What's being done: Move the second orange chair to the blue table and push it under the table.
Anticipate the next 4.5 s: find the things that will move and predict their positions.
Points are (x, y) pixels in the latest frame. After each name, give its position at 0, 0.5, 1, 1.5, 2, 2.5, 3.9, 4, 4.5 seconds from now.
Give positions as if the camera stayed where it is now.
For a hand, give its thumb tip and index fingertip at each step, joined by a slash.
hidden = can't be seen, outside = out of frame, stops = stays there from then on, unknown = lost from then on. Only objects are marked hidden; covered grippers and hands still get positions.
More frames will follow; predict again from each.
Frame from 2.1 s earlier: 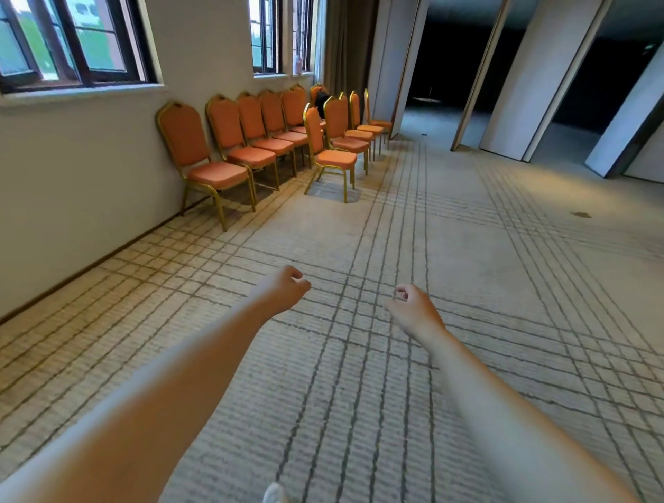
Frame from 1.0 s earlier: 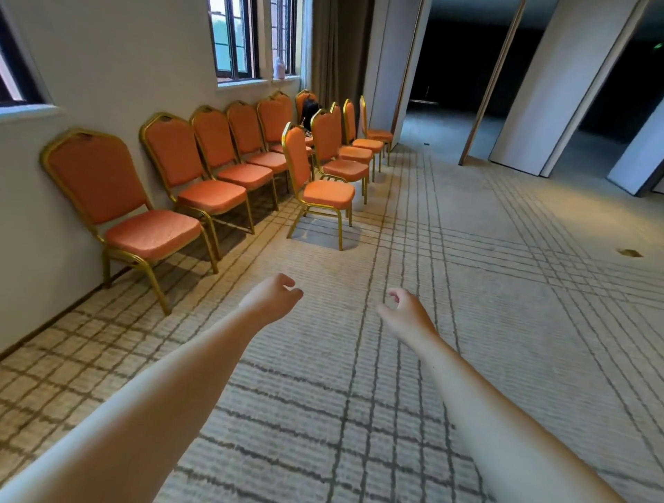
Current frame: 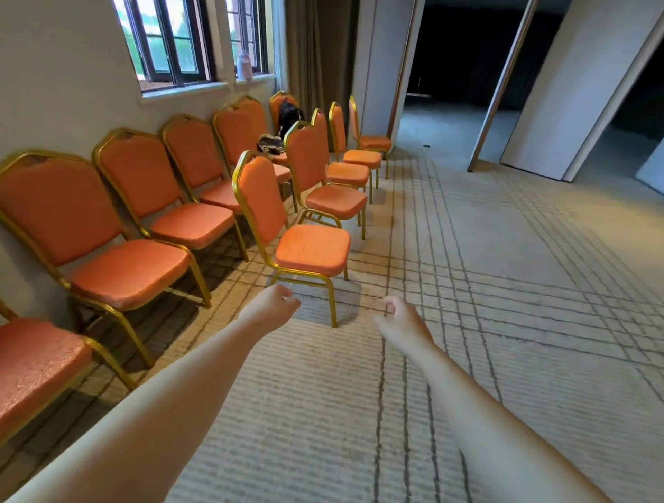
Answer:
left hand: (299, 297)/(293, 299) (336, 220)/(331, 225) (341, 190)/(338, 195) (339, 180)/(332, 185) (313, 183)/(309, 191) (323, 199)/(324, 204) (330, 248)/(340, 256) (331, 249)/(341, 258) (334, 252)/(339, 258)
right hand: (372, 313)/(382, 298) (373, 222)/(377, 217) (372, 185)/(372, 183) (359, 168)/(354, 168) (324, 169)/(316, 170) (307, 180)/(297, 185) (286, 240)/(277, 247) (286, 243)/(274, 249) (286, 242)/(281, 249)

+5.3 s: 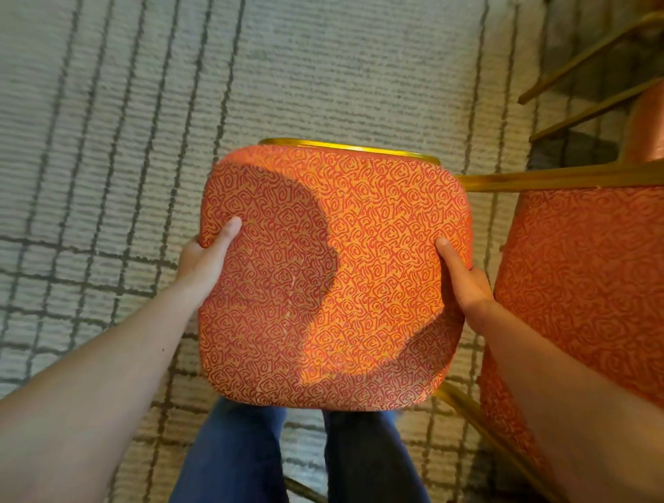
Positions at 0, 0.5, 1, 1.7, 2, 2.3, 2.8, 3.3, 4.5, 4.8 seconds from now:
orange chair with gold frame: (337, 278) (341, 231) (348, 178) outside outside outside outside outside outside outside
left hand: (236, 220)/(230, 237) outside/(92, 106) unknown
right hand: (437, 235)/(443, 261) (596, 75)/(553, 160) outside/(548, 113) outside outside outside outside outside outside outside

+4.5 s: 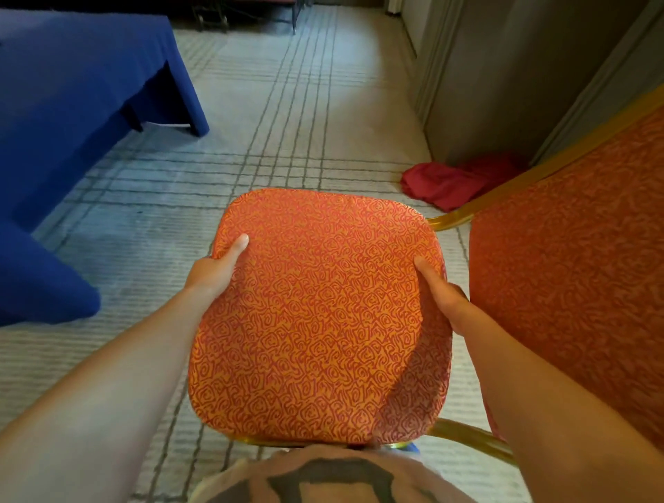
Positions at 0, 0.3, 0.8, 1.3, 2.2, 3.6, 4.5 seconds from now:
orange chair with gold frame: (330, 309) (333, 206) (321, 140) (311, 74) (296, 29) outside outside
left hand: (245, 236)/(233, 264) (266, 147)/(256, 178) (270, 94)/(260, 124) (273, 28)/(264, 53) outside/(257, 21) outside outside
right hand: (416, 253)/(415, 280) (398, 158)/(400, 195) (367, 99)/(373, 138) (354, 50)/(358, 77) (320, 8)/(326, 31) outside outside

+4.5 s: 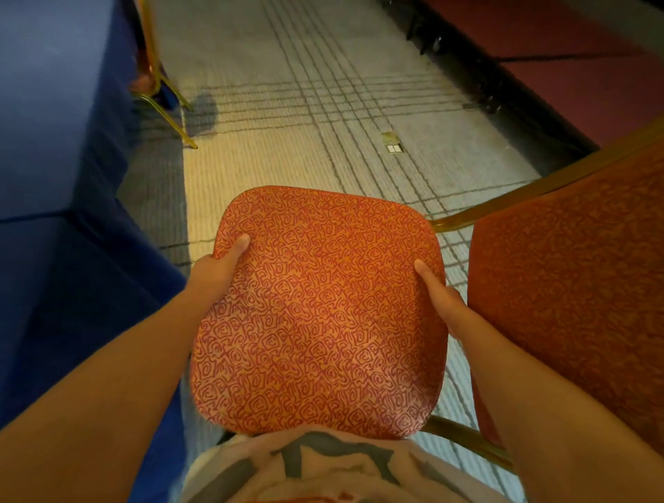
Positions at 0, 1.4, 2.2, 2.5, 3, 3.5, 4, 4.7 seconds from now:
orange chair with gold frame: (328, 307) (219, 52) (195, 56) (204, 89) (213, 121) (217, 124) stops
left hand: (244, 233)/(230, 259) (153, 7)/(153, 43) (144, 19)/(145, 42) (159, 58)/(158, 76) (174, 98)/(174, 112) (177, 99)/(175, 116) (183, 77)/(178, 89) (191, 26)/(191, 36)
right hand: (416, 256)/(423, 279) (251, 6)/(269, 48) (226, 27)/(236, 49) (233, 63)/(243, 81) (236, 95)/(246, 110) (242, 100)/(254, 112) (226, 76)/(232, 84) (230, 29)/(232, 32)

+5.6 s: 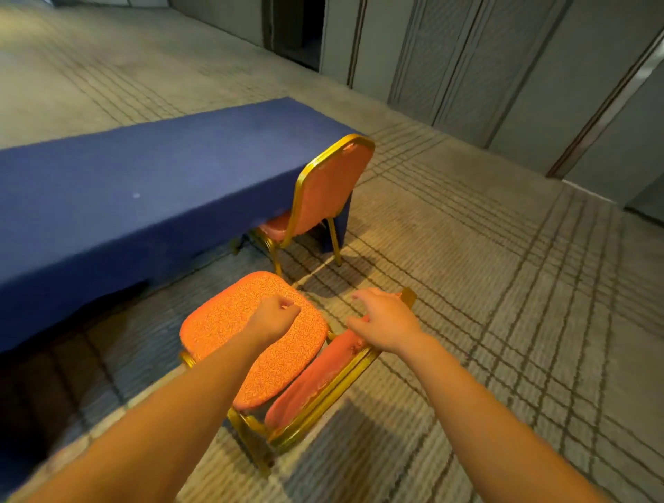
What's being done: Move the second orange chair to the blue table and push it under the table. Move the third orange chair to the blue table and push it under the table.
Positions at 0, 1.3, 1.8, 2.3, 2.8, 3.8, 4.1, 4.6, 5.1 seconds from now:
orange chair with gold frame: (261, 340) (263, 338) (261, 341) (258, 337) (244, 313) (229, 283) (228, 283) (228, 278) (210, 282)
left hand: (297, 307)/(295, 317) (289, 373)/(278, 389) (284, 386)/(265, 414) (278, 377)/(274, 410) (252, 344)/(246, 373) (193, 246)/(180, 269) (192, 243)/(177, 264) (191, 228)/(177, 244) (161, 191)/(162, 198)
right hand: (345, 317)/(351, 294) (353, 320)/(355, 323) (348, 323)/(357, 323) (343, 315)/(353, 323) (326, 290)/(338, 298) (262, 220)/(272, 226) (258, 216)/(267, 221) (250, 207)/(260, 212) (202, 179)/(208, 186)

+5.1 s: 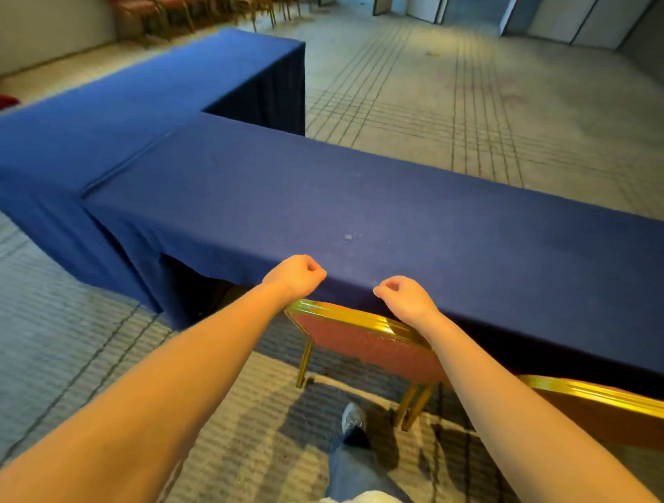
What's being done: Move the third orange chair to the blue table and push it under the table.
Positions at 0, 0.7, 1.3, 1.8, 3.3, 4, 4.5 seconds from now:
left hand: (319, 275)/(312, 283) outside outside outside outside outside outside
right hand: (376, 289)/(379, 298) (33, 293)/(54, 273) outside outside outside outside outside

